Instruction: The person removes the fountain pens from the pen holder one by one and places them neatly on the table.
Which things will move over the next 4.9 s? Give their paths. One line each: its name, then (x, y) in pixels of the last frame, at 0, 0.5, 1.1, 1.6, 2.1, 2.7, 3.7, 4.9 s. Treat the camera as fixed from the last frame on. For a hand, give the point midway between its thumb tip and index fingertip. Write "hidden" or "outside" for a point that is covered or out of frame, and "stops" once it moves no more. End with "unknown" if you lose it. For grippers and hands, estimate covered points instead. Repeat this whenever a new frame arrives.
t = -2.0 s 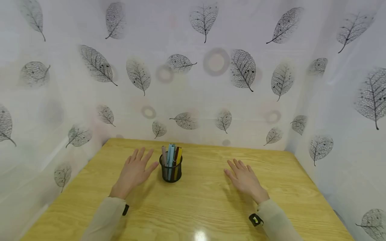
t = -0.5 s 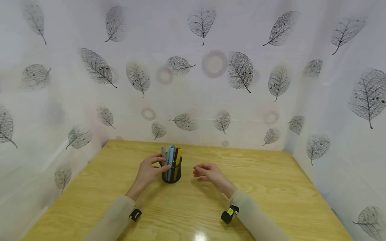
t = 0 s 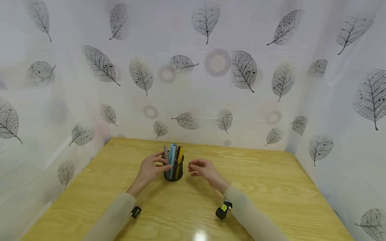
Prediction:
yellow fountain pen: (179, 161) (179, 161) (179, 161) (179, 161) (179, 161) (182, 155) (192, 145) (194, 173)
right hand: (189, 165) (187, 155) (183, 147) (180, 150) (179, 152) (184, 145) (198, 133) (190, 159)

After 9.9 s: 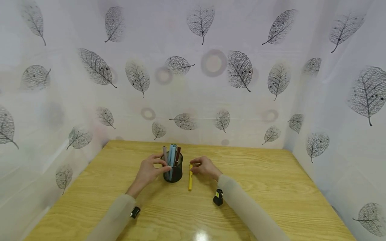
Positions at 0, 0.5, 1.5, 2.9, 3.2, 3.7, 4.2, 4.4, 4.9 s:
right hand: (190, 167) (190, 166) (189, 161) (178, 152) (177, 151) (175, 150) (173, 148) (174, 149) (174, 152)

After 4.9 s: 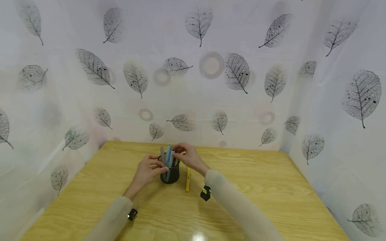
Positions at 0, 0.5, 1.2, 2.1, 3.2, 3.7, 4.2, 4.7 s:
light blue fountain pen: (170, 163) (170, 164) (170, 165) (173, 156) (178, 155) (183, 152) (185, 160) (188, 164)
right hand: (171, 153) (171, 154) (170, 156) (173, 147) (181, 140) (185, 138) (183, 145) (185, 150)

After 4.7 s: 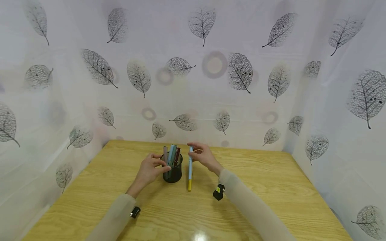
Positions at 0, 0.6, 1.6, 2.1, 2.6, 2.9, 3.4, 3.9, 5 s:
light blue fountain pen: (191, 163) (194, 167) (199, 178) stops
right hand: (187, 149) (191, 155) (196, 168) (195, 169) (197, 168) (197, 168) (198, 167) (198, 165) (191, 162)

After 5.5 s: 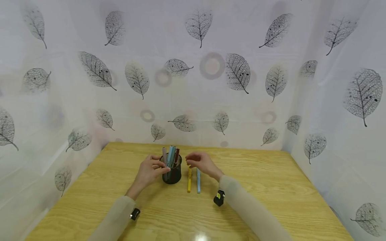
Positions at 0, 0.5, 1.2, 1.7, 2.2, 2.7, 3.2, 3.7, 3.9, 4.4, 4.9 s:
dark red fountain pen: (176, 161) (176, 161) (176, 161) (176, 161) (176, 162) (176, 162) (176, 162) (176, 162) (176, 162) (179, 157) (182, 153)
right hand: (186, 160) (181, 157) (178, 153) (177, 152) (177, 152) (177, 153) (178, 154) (177, 155) (177, 153) (181, 148) (185, 145)

